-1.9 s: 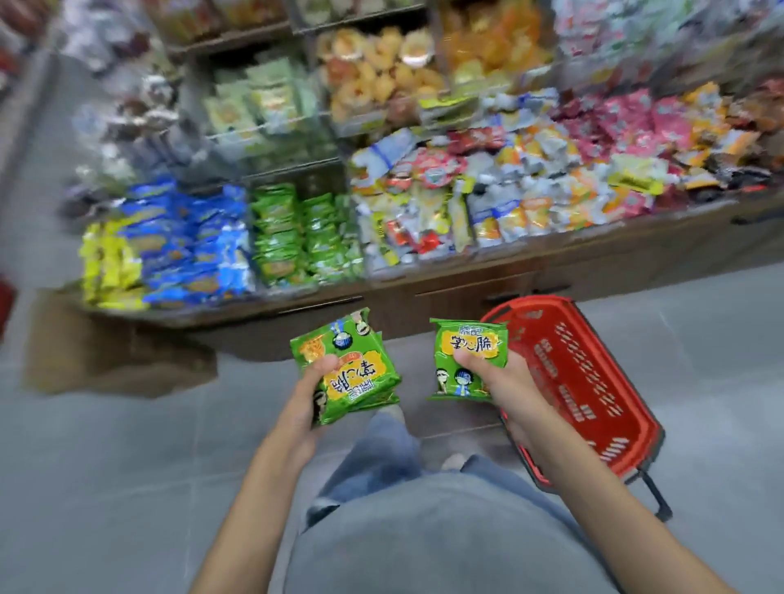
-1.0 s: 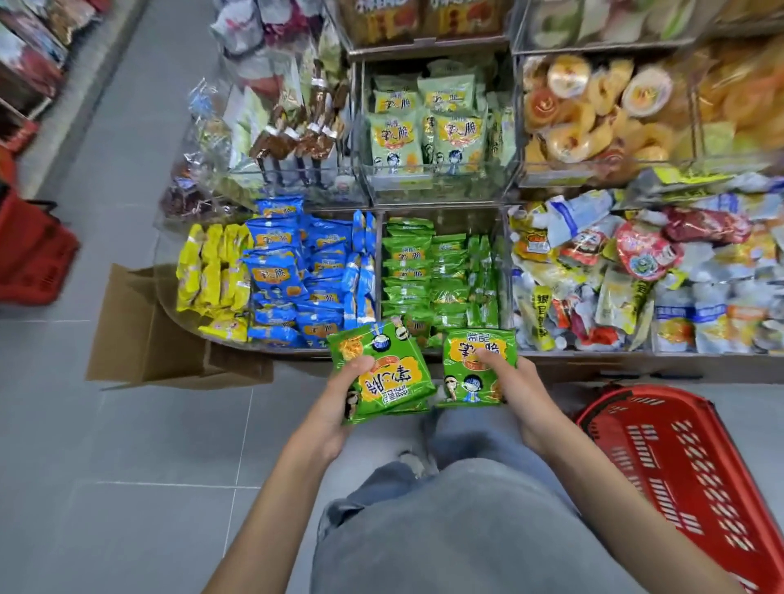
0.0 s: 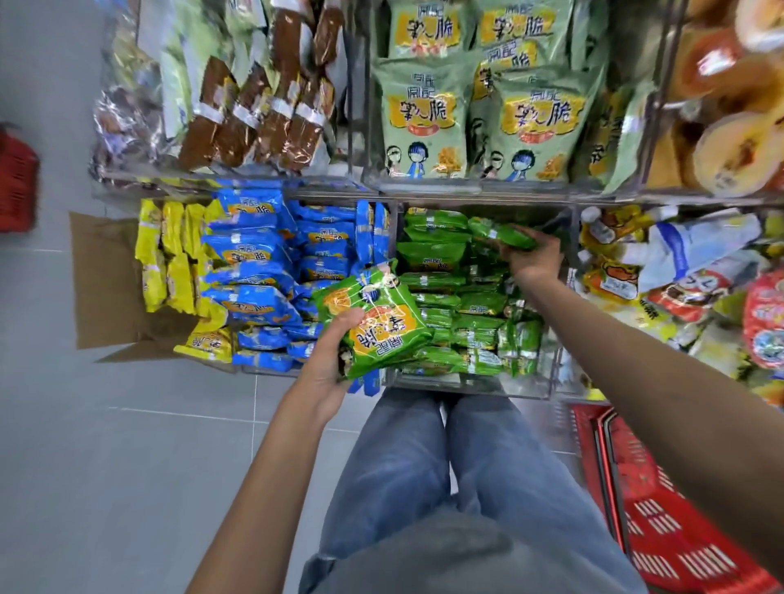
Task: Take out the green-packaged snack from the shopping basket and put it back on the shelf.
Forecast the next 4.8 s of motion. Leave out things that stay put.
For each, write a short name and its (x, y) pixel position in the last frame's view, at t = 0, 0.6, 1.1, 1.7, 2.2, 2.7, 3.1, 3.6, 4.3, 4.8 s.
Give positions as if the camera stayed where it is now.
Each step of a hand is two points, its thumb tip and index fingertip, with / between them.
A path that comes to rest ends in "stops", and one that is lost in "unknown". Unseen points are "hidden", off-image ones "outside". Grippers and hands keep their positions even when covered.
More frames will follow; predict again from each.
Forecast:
green snack packet: (372, 318) (379, 308) (454, 308) (500, 239) (492, 288) (503, 315) (510, 276) (494, 248) stops
green snack packet: hidden hidden (389, 308) (413, 289) (401, 295) (410, 294) (392, 288) (399, 292) (410, 309) (450, 331)
left hand: (373, 319)/(376, 306) (388, 305)/(386, 295) (417, 290)/(398, 275) (429, 275)/(414, 266) (429, 278)/(390, 264) (424, 269)/(382, 262) (402, 265)/(377, 264) (410, 286)/(380, 281) (425, 295)/(387, 287) (428, 291)/(390, 278)
right hand: (510, 242)/(507, 238) (497, 244)/(512, 253) (454, 308)/(461, 299) (494, 248)/(525, 218) (491, 303)/(529, 228) (502, 318)/(493, 290) (512, 285)/(515, 267) (497, 258)/(506, 252) (500, 259)/(524, 259) (446, 320)/(465, 306)

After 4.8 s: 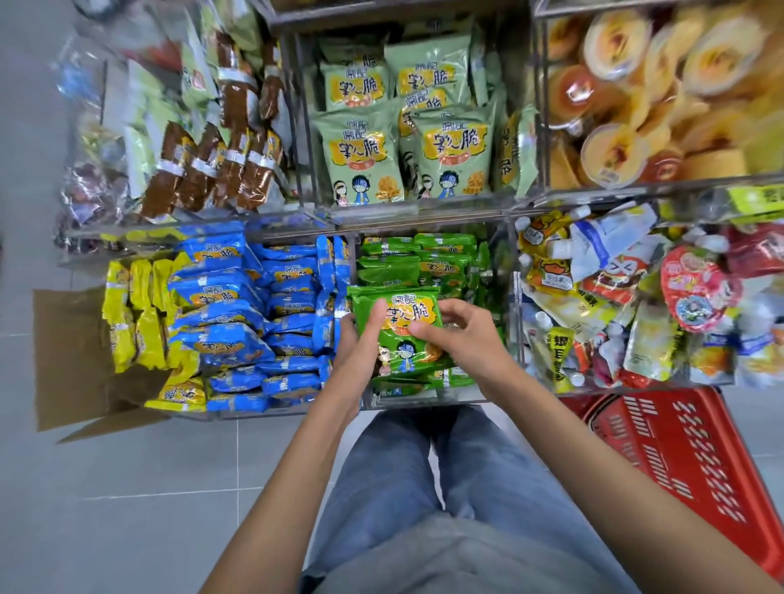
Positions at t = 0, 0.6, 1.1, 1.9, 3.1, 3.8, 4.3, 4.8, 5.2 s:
green snack packet: (405, 329) (456, 282) (468, 285) (445, 280) stops
green snack packet: hidden (369, 338) (377, 330) (374, 326) (470, 300) (451, 294) (451, 299) (449, 293) (449, 290)
green snack packet: hidden hidden hidden hidden (378, 346) (376, 347) (390, 343) (407, 339) (451, 321)
left hand: (381, 296)/(352, 299) (369, 317)/(348, 322) (373, 309)/(355, 315) (369, 304)/(351, 312) (369, 326)/(335, 320) (367, 330)/(331, 327) (386, 332)/(356, 320) (400, 331)/(386, 317) (436, 328)/(423, 293)
right hand: (405, 325)/(422, 312) (458, 299)/(473, 279) (467, 303)/(485, 279) (456, 290)/(476, 262) (480, 306)/(491, 290) (455, 302)/(471, 285) (450, 304)/(486, 286) (465, 295)/(484, 287) (454, 338)/(460, 314)

